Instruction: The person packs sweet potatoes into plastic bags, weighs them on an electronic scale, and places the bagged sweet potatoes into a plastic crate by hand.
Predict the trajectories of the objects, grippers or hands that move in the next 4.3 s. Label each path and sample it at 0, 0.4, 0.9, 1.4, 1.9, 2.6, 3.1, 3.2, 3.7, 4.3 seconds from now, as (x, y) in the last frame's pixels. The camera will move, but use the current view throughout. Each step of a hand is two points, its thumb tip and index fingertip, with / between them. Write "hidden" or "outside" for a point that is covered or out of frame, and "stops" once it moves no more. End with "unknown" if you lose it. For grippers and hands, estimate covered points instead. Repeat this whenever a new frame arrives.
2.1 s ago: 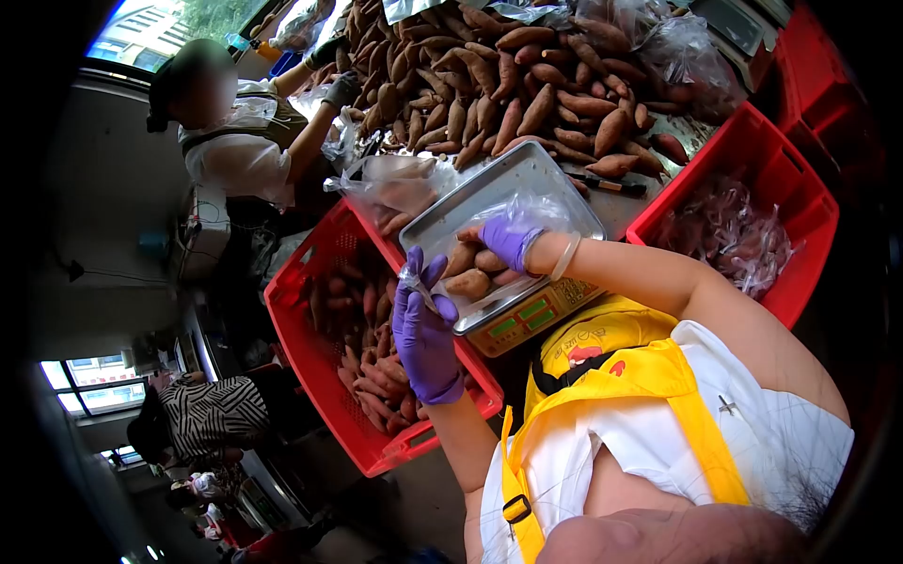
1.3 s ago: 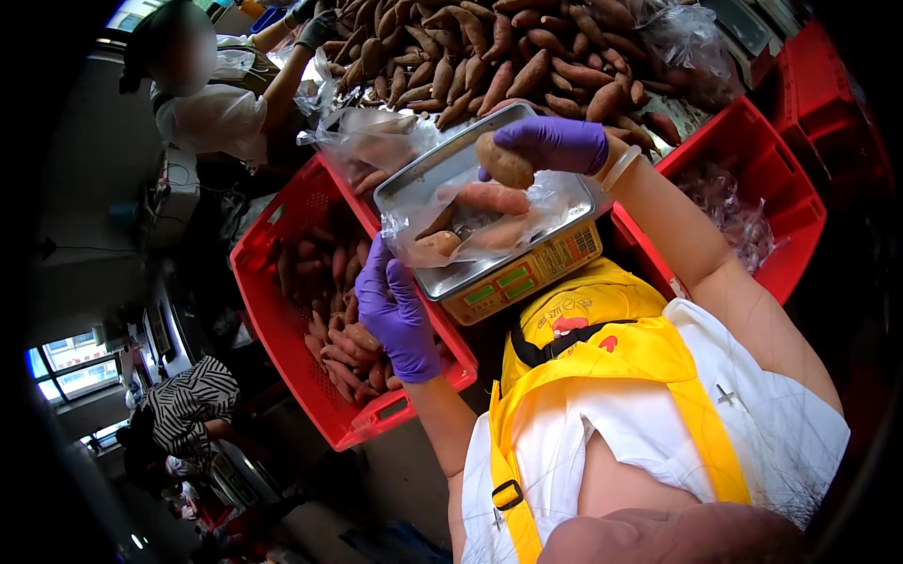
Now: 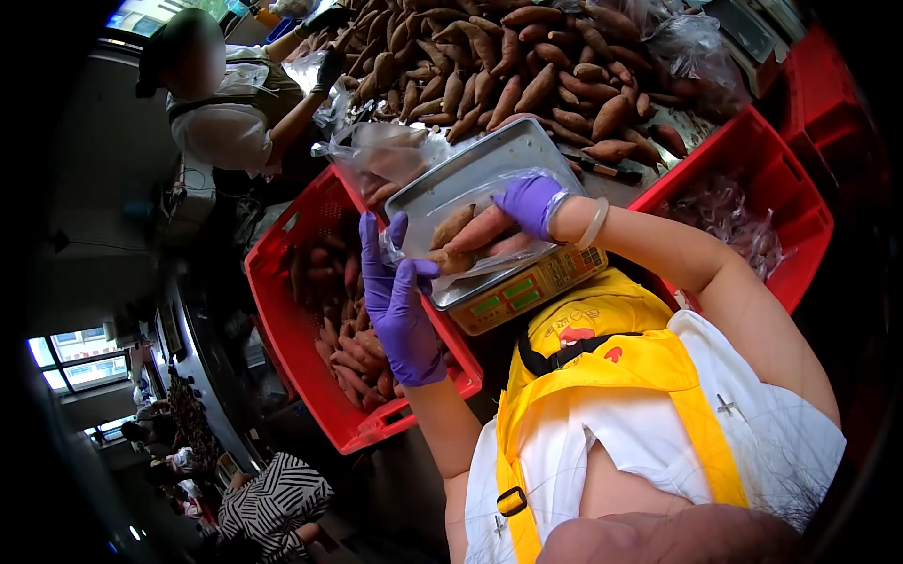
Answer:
clear plastic bag of plump sweet potatoes: (477, 235) (498, 236) (505, 229) (492, 234) (484, 228) (486, 239) (484, 232) (485, 234) (487, 234) (486, 217)
round tan sweet potato: (450, 259) (451, 248) (467, 242) (466, 245) (457, 245) hidden hidden hidden (406, 256) (429, 90)
left hand: (409, 265)/(378, 221) (423, 275)/(406, 237) (433, 245)/(421, 208) (425, 308)/(402, 263) (426, 293)/(395, 252) (455, 257)/(433, 239) (466, 243)/(461, 234) (462, 240)/(458, 232) (362, 231)/(417, 210) (400, 95)/(416, 99)
right hand: (508, 225)/(502, 206) (592, 249)/(587, 236) (585, 219)/(584, 214) (569, 233)/(542, 197) (556, 221)/(529, 209) (518, 232)/(502, 237) (522, 212)/(505, 221) (526, 212)/(508, 220) (536, 210)/(518, 215) (589, 198)/(574, 188)

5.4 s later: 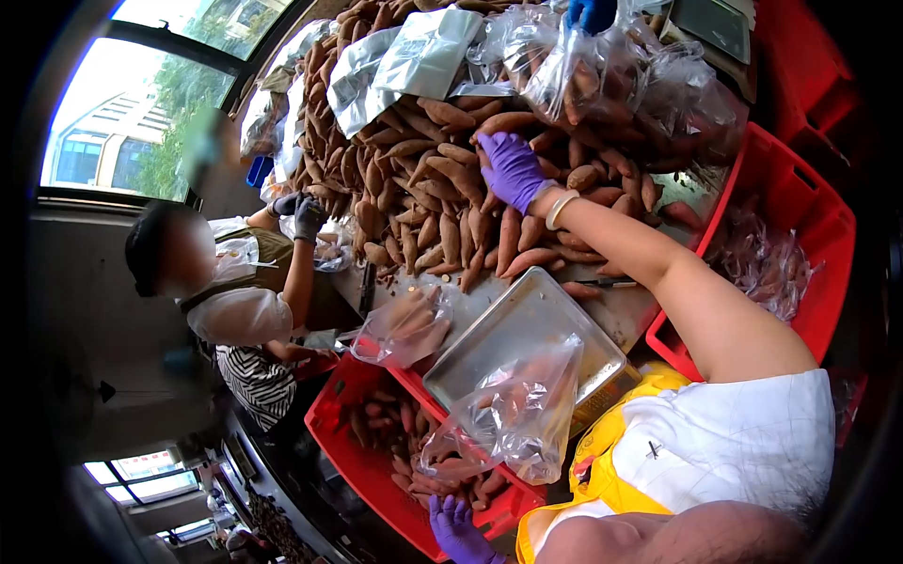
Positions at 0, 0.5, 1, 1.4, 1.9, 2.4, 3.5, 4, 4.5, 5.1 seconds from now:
clear plastic bag of plump sweet potatoes: (511, 416) (505, 424) (503, 460) (492, 452) (513, 428) (505, 516) (520, 463) (529, 492) (535, 458) (541, 467)
tapered orange sweet potato: (505, 124) (467, 141) (457, 512) (496, 473) hidden hidden (505, 542) (510, 542) (515, 543) hidden
left hand: (429, 507)/(426, 496) (457, 459)/(416, 465) (443, 492)/(438, 479) (472, 507)/(448, 498) outside outside/(403, 562) (476, 515)/(484, 510) (484, 488)/(478, 463) (475, 488)/(465, 465) (520, 479)/(507, 458)
right hand: (481, 167)/(483, 135) (476, 139)/(487, 133) (491, 461)/(462, 443) (515, 426)/(497, 414) (505, 418)/(476, 407) (527, 503)/(481, 495) (577, 386)/(564, 371) (523, 473)/(517, 461) (596, 409)/(597, 389) (530, 451)/(509, 453)

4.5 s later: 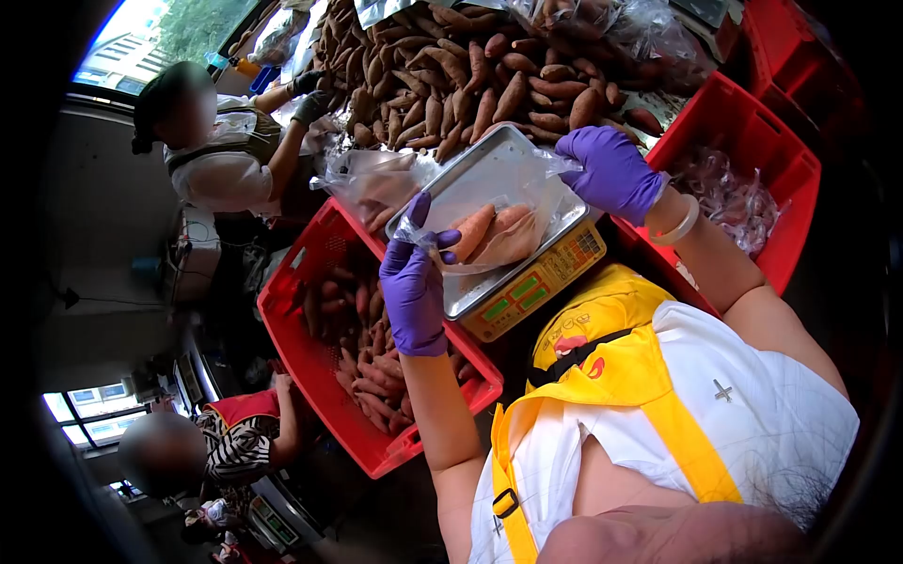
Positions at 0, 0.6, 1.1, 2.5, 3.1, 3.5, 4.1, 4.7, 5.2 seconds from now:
clear plastic bag of plump sweet potatoes: (497, 228) (503, 231) (491, 239) (500, 229) (509, 240) (714, 186) (691, 209) hidden hidden
clear plastic bag of slender sweet potatoes: hidden hidden hidden outside outside outside outside outside (510, 67)
left hand: (427, 242)/(421, 209) (479, 232)/(466, 206) (466, 230)/(456, 205) (489, 219)/(484, 197) (500, 208)/(498, 168) (523, 266)/(512, 231) (504, 279)/(495, 256) (478, 306)/(470, 291) unknown
right hand: (559, 170)/(558, 154) (492, 189)/(470, 180) (485, 192)/(448, 179) (467, 205)/(446, 185) (491, 243)/(480, 218) (725, 167)/(725, 162) (676, 190)/(678, 179) outside unknown

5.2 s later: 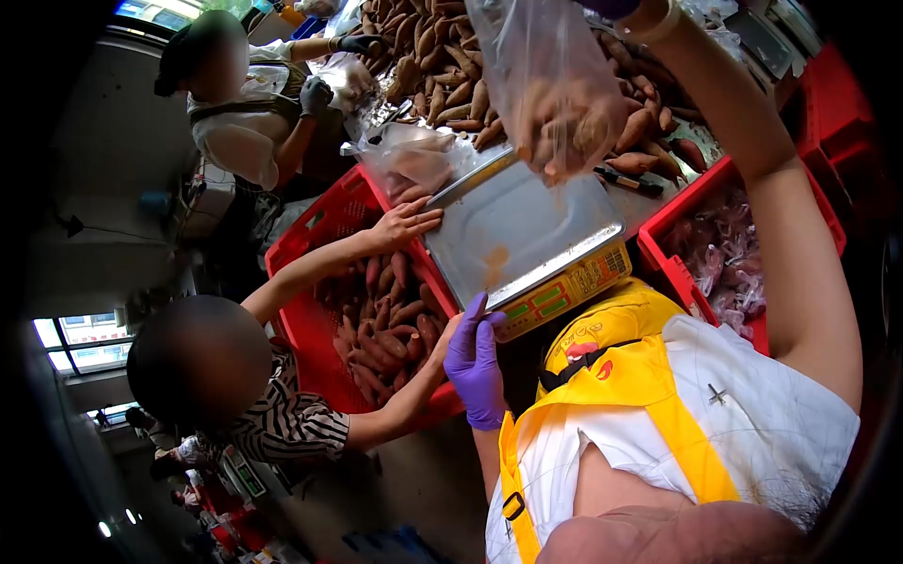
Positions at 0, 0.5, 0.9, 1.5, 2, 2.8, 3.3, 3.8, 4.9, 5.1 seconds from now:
clear plastic bag of slender sweet potatoes: (576, 76) (496, 231) (500, 236) (501, 237) (506, 246) (503, 229) (429, 412) (405, 432) (536, 238) (527, 243)
small slender sweet potato: hidden hidden hidden hidden hidden (469, 255) (534, 213) (542, 219) (655, 155) (541, 253)

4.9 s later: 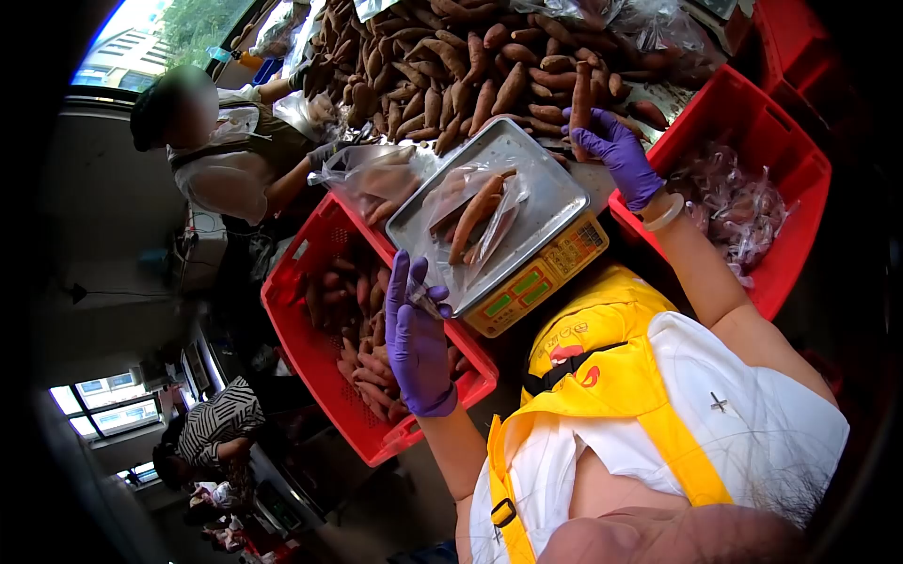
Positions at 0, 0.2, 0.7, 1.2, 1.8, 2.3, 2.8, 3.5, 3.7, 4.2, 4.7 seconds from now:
clear plastic bag of slender sweet potatoes: (473, 219) (460, 224) (466, 237) (468, 229) (431, 253) (374, 400) (373, 427) (340, 410) (446, 300) (468, 251) (481, 253)
small slender sweet potato: (581, 110) (468, 228) (449, 279) (450, 277) hidden hidden hidden hidden hidden hidden hidden
slender reddish sweet potato: hidden hidden hidden hidden (440, 253) (488, 213) (475, 202) (493, 183) (532, 123) (476, 223) hidden
left hand: (401, 310)/(402, 261) (386, 309)/(386, 257) (386, 321)/(378, 273) (402, 317)/(401, 258) (340, 343)/(342, 279) (280, 521)/(249, 452) (291, 556)/(261, 507) (239, 451)/(238, 332) (339, 314)/(346, 248) (378, 346)/(383, 294) (426, 340)/(377, 313)
right hand: (570, 138)/(563, 122) (485, 228)/(465, 215) (514, 202)/(510, 195) (455, 290)/(439, 280) (466, 245)/(448, 230) (512, 202)/(487, 174) (528, 178)/(512, 134) (506, 176)/(501, 165) (531, 149)/(515, 127) (509, 220)/(483, 202) (509, 227)/(491, 206)

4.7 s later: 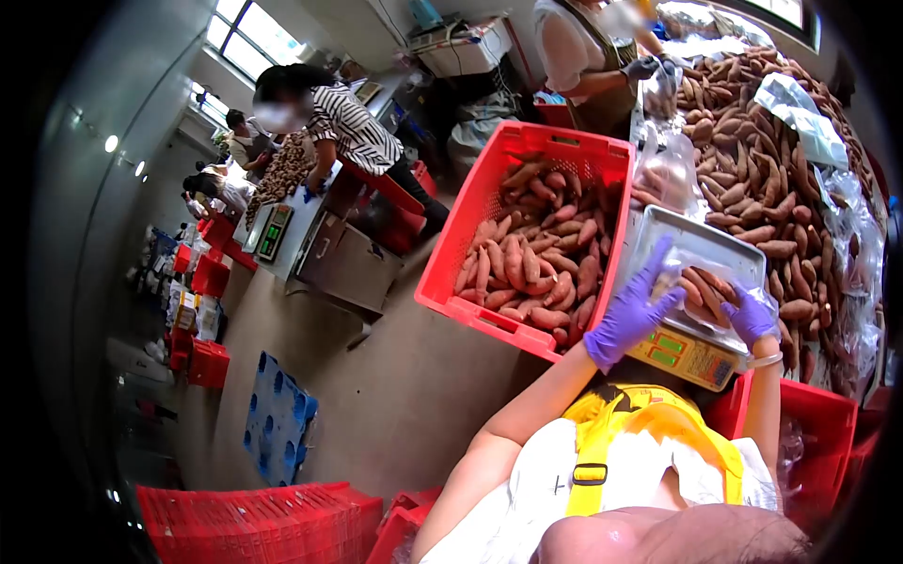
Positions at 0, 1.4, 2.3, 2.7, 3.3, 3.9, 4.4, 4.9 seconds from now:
clear plastic bag of slender sweet potatoes: (705, 296) (715, 283) (741, 283) (738, 287) (729, 295) (718, 288) (721, 285) (746, 272)
long reddish-brown sweet potato: hidden (718, 277) (805, 272) hidden hidden hidden hidden hidden
long thick sweet potato: hidden hidden hidden hidden (712, 296) (697, 301) (695, 296) (753, 280)
left hand: (673, 288)/(662, 239) (691, 254)/(700, 255) (678, 258)/(679, 245) (670, 268)/(665, 246) (716, 267)/(720, 272) (692, 263)/(699, 229) (708, 268)/(712, 238) (694, 242)/(698, 215)
right hand: (724, 306)/(729, 284) (731, 302)/(736, 291) (813, 296)/(807, 296) (794, 291)/(801, 290) (717, 302)/(721, 288) (723, 304)/(722, 287) (725, 295)/(725, 294) (777, 287)/(765, 277)

